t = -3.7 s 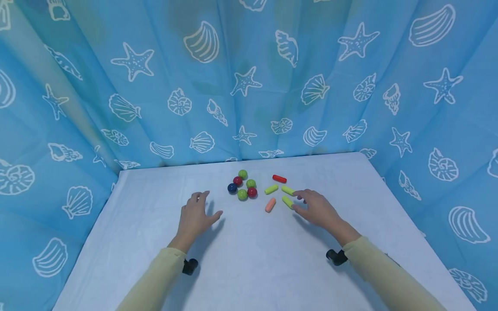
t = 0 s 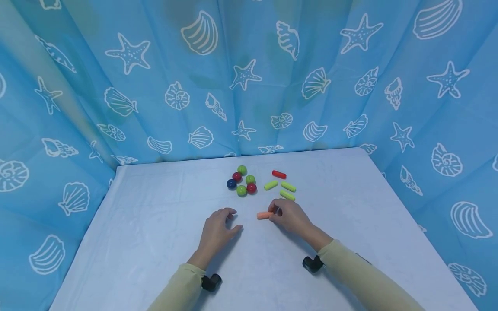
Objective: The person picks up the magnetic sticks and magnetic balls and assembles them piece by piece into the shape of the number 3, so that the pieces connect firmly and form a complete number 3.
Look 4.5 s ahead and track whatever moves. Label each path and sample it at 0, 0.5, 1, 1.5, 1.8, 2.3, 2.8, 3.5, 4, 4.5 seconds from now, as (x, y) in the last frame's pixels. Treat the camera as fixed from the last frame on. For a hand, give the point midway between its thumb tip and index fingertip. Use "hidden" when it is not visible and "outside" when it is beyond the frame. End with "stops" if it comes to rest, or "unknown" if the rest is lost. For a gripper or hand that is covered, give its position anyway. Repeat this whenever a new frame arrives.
orange magnetic stick: (265, 215) (259, 221) (255, 224) stops
left hand: (243, 217) (247, 219) (250, 220) stops
right hand: (271, 214) (266, 219) (263, 222) (260, 224) (259, 224) (259, 222) (263, 209) (260, 192) (257, 187) (255, 187)

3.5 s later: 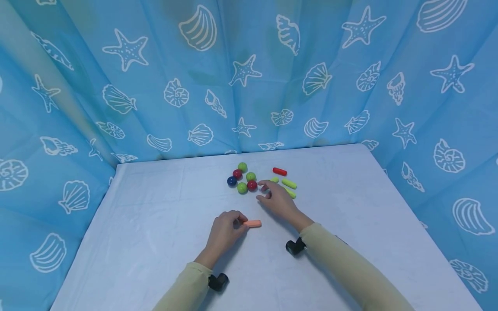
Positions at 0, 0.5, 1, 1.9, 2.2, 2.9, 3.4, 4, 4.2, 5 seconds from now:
red magnetic ball: (252, 186) (252, 186) (252, 185) (254, 187) (255, 190) (258, 196) (261, 202) (264, 208) (265, 211) (266, 218)
right hand: (261, 190) (258, 185) (255, 184) (257, 185) (258, 188) (260, 194) (264, 200) (267, 206) (268, 209) (269, 215)

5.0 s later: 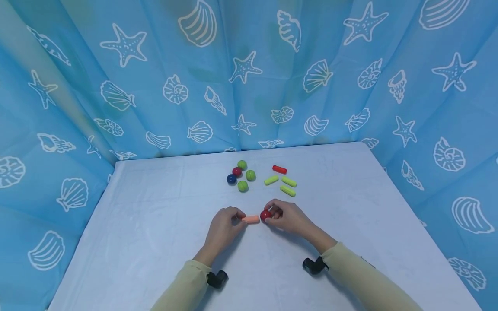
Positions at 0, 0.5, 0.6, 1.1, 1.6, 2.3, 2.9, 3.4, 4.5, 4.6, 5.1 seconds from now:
left hand: (250, 217) (251, 217) (250, 217) (250, 217) (249, 218) (241, 210) (239, 201) (239, 194) (247, 185) stops

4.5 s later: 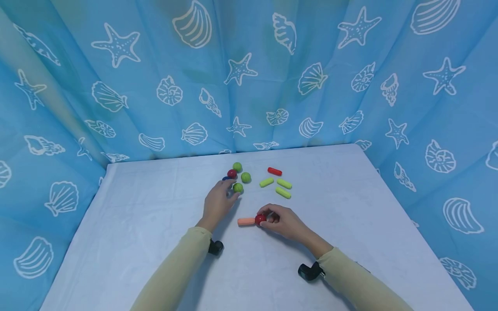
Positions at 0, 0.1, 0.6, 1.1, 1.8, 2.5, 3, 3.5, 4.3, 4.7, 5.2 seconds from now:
green magnetic ball: (238, 188) (238, 188) (239, 189) (239, 191) (238, 192) (236, 196) (235, 200) (233, 204) (231, 213) (232, 217) (233, 218)
left hand: (242, 187) (243, 186) (244, 189) (244, 189) (243, 190) (241, 194) (240, 197) (238, 202) (237, 210) (238, 213) (238, 215)

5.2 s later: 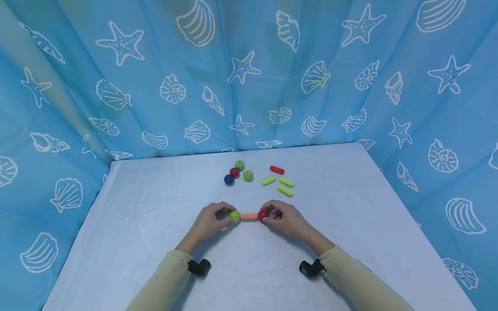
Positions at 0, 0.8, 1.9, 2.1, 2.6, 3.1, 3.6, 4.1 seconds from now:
left hand: (241, 213) (240, 214) (261, 211) stops
right hand: (266, 213) (268, 212) (268, 213) (268, 213) (268, 213) (268, 213) (271, 211) (284, 203)

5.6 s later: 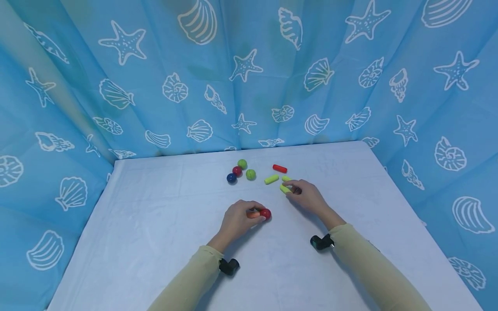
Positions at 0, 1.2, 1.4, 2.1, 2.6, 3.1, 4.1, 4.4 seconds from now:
yellow-green magnetic stick: (286, 190) (274, 202) (273, 202) (272, 200) (268, 197) (266, 198) stops
right hand: (287, 188) (275, 200) (275, 199) (274, 198) (271, 195) stops

